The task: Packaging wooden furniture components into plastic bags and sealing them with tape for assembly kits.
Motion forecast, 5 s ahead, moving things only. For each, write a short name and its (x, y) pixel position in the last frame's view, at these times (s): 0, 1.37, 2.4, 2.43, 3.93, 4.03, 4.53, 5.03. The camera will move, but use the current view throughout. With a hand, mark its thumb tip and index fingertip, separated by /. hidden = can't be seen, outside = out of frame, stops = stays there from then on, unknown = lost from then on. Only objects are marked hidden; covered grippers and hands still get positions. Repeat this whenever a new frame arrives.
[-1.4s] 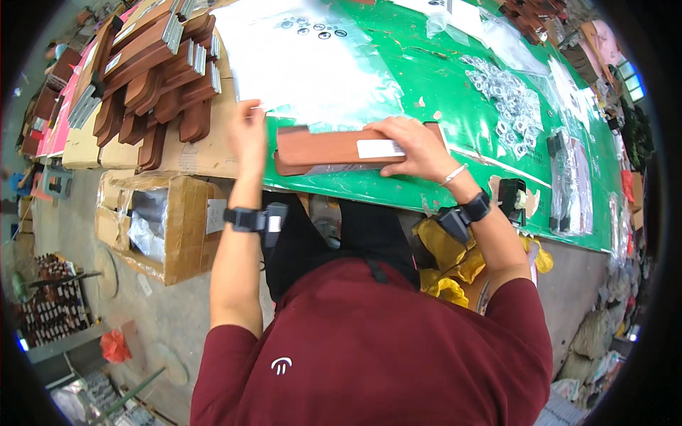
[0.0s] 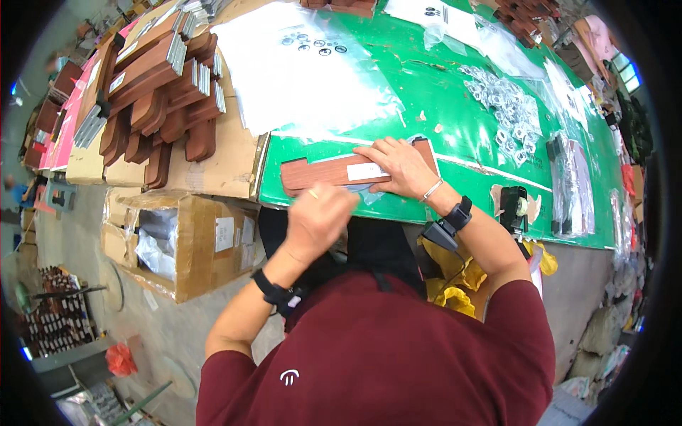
brown wooden furniture parts with white label: (357, 170) (443, 130) (430, 127) (428, 127) (387, 171) (373, 152) (363, 147) (349, 172)
large clear printed plastic bag: (309, 72) (319, 91) (301, 111) (301, 112) (377, 115) (379, 121) (382, 132) (375, 147)
left hand: (345, 203)/(348, 196) (317, 146)/(318, 150) (271, 136)/(274, 132) (271, 136)/(274, 132) (386, 202)/(406, 171) (404, 205)/(428, 185) (401, 249)/(432, 228) (336, 106)/(316, 83)
right hand: (378, 193)/(359, 149) (352, 153)/(360, 159) (430, 147)/(450, 137) (426, 146)/(448, 134) (395, 190)/(386, 170) (390, 187)/(381, 165) (368, 188)/(369, 157) (363, 210)/(361, 165)

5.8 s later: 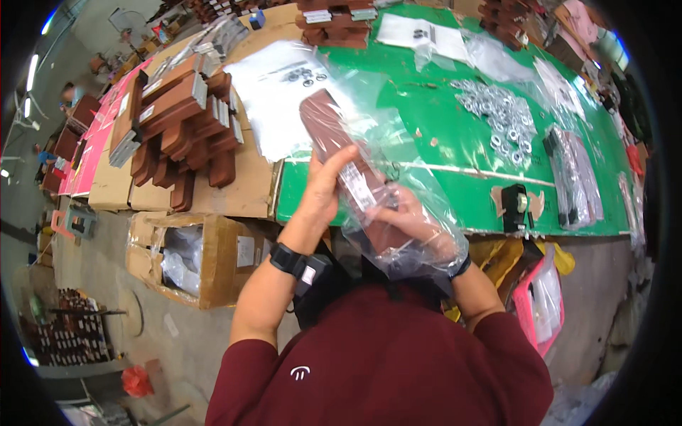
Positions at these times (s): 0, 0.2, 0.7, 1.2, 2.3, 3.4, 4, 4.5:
brown wooden furniture parts with white label: (354, 176) (326, 169) (294, 165) (302, 163) (352, 180) (358, 181) stops
large clear printed plastic bag: (378, 181) (355, 162) (330, 141) (339, 143) (367, 155) (363, 159) (378, 155) (378, 153)
left hand: (348, 147)/(345, 137) (305, 135)/(308, 130) (255, 130)/(261, 122) (264, 137)/(273, 131) (303, 180)/(287, 161) (278, 157)/(270, 155) (403, 168)/(409, 149) (403, 165)/(404, 140)
right hand: (368, 212)/(364, 192) (393, 202)/(387, 168) (417, 232)/(417, 203) (483, 179)/(493, 157) (437, 116)/(436, 113) (424, 195)/(438, 156) (454, 151)/(462, 139) (486, 145)/(495, 142)

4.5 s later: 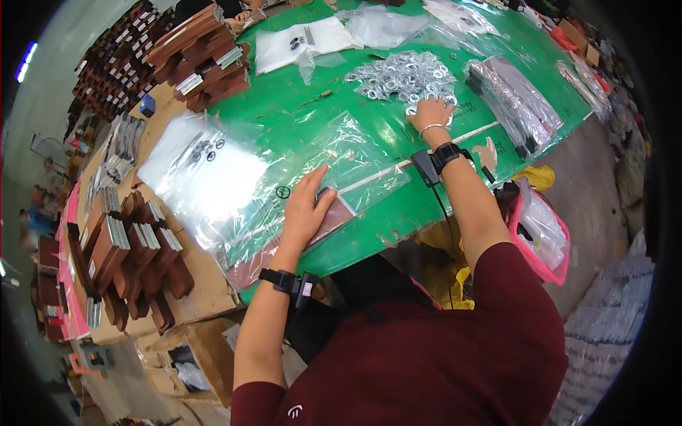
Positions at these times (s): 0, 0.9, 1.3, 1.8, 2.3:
small packet of metal washers: (428, 108) (383, 136) (302, 173) hidden hidden
left hand: (333, 193)/(324, 167) (356, 144)/(356, 141) (359, 135)/(358, 131) (310, 191)/(310, 186) (320, 191)/(320, 177)
right hand: (412, 118)/(420, 109) (385, 129)/(385, 128) (322, 159)/(315, 150) (370, 151)/(350, 154) (371, 162)/(366, 156)

